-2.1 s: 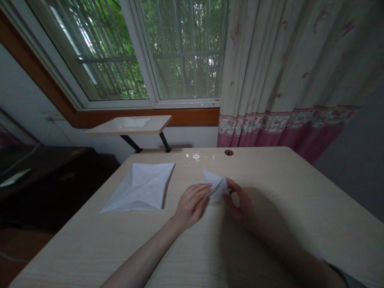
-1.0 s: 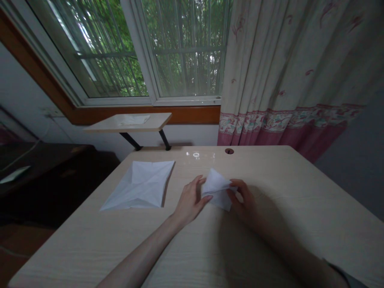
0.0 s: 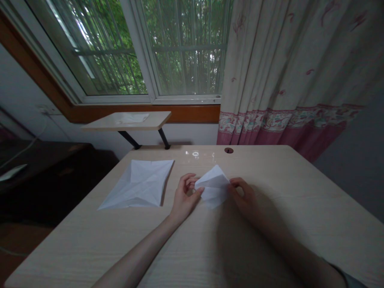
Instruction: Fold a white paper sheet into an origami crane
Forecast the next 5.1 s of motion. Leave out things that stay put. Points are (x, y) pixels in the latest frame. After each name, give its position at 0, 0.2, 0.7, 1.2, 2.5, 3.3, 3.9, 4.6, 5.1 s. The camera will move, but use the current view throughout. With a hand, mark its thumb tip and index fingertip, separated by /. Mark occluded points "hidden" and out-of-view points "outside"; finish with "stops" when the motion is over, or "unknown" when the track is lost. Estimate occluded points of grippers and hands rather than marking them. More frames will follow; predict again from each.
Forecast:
white folded origami paper: (214, 186) (211, 184) (207, 189) (209, 191) (214, 184) (210, 190) (215, 188) (218, 195) (218, 194)
left hand: (203, 187)/(195, 176) (202, 187)/(193, 175) (200, 191)/(196, 183) (205, 198)/(203, 187) (208, 203)/(209, 182) (191, 188)/(197, 179) (192, 183)/(194, 191) (197, 182)/(201, 188) (196, 182)/(200, 185)
right hand: (231, 185)/(230, 186) (229, 187)/(227, 187) (229, 199)/(219, 192) (226, 201)/(219, 197) (234, 184)/(232, 181) (227, 201)/(229, 175) (238, 181)/(238, 175) (231, 188)/(221, 184) (223, 196)/(214, 194)

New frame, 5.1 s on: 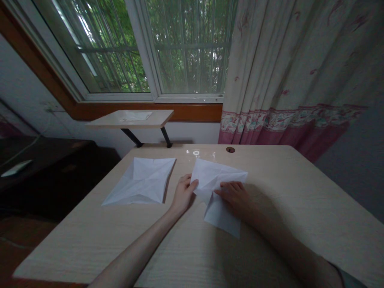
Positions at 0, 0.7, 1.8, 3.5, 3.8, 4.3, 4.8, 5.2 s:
white folded origami paper: (219, 193) (218, 193) (222, 195) (218, 200) (219, 203) (219, 204) stops
left hand: (198, 180)/(202, 184) (197, 179)/(201, 183) (201, 183)/(205, 186) (201, 185)/(209, 190) (212, 194)/(211, 194) (214, 203)/(213, 191) stops
right hand: (224, 195)/(215, 193) (224, 196)/(215, 192) (247, 179)/(243, 161) (239, 177)/(232, 177) (239, 176)/(234, 174) (234, 184)/(225, 186) (224, 190)/(222, 193) (223, 196)/(216, 191)

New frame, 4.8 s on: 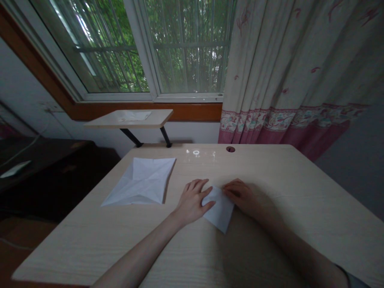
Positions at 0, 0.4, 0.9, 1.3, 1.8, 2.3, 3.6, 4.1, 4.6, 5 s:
white folded origami paper: (219, 207) (217, 205) (213, 200) (213, 199) (213, 197) (215, 196) (216, 195) (216, 194) (214, 193) (213, 191)
left hand: (214, 204)/(214, 190) (213, 205)/(213, 187) (206, 192)/(207, 186) (203, 185)/(205, 185) (214, 209)/(207, 174) (216, 211)/(211, 177) (215, 211)/(216, 181) (214, 211)/(214, 179) (214, 212)/(212, 177) (215, 211)/(209, 173)
right hand: (225, 190)/(222, 193) (224, 196)/(216, 191) (218, 215)/(215, 186) (219, 213)/(216, 187) (222, 200)/(219, 189) (223, 196)/(220, 187) (230, 186)/(227, 185) (231, 184)/(229, 182) (227, 186)/(222, 182) (225, 187)/(221, 182)

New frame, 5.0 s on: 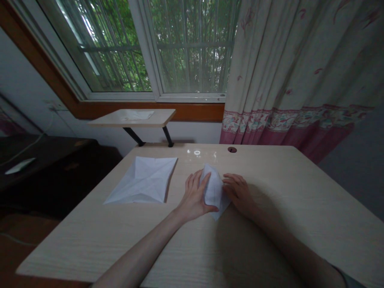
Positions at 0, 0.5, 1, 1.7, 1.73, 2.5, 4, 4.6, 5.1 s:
left hand: (217, 211)/(211, 173) (216, 211)/(218, 181) (216, 210)/(213, 182) (191, 179)/(197, 176) (192, 180)/(198, 176) (203, 184)/(205, 184) (204, 189)/(207, 185) (209, 190)/(207, 184) (208, 189)/(206, 185)
right hand: (226, 187)/(223, 182) (224, 186)/(223, 182) (225, 188)/(222, 185) (227, 187)/(222, 183) (227, 187)/(222, 183) (226, 189)/(221, 183) (226, 190)/(221, 183) (225, 190)/(220, 185) (224, 193)/(223, 195)

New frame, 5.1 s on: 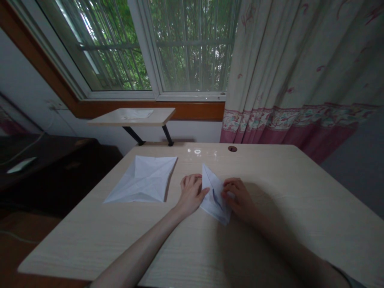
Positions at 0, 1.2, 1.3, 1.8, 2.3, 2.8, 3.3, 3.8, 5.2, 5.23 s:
left hand: (208, 188)/(206, 185) (205, 186)/(202, 186) (205, 187)/(202, 186) (204, 187)/(201, 186) (207, 191)/(204, 180) (209, 195)/(212, 190) (213, 198)/(216, 194) (208, 197)/(218, 192) stops
right hand: (224, 193)/(223, 195) (218, 206)/(214, 202) (217, 208)/(214, 204) (220, 202)/(218, 204) (217, 201)/(219, 196) (230, 186)/(223, 184) (225, 195)/(216, 191) (224, 198)/(216, 194) (220, 211)/(217, 192) (221, 208)/(217, 192)

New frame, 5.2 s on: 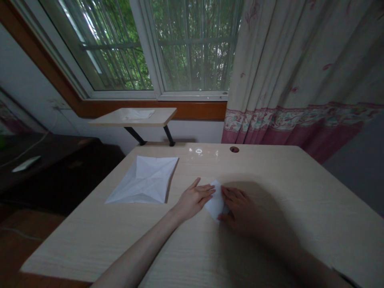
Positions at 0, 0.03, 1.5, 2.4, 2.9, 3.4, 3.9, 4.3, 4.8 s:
left hand: (211, 197)/(218, 192) (211, 197)/(218, 192) (203, 198)/(216, 185) (208, 204)/(218, 187) (207, 198)/(217, 187) (207, 193)/(212, 177) (211, 194)/(210, 194) (219, 221)/(211, 199) (214, 203)/(212, 193)
right hand: (221, 212)/(219, 193) (222, 209)/(219, 193) (222, 200)/(220, 186) (222, 204)/(220, 191) (226, 194)/(222, 194) (228, 193)/(223, 192) (228, 193)/(224, 177) (226, 196)/(217, 189) (232, 193)/(224, 188)

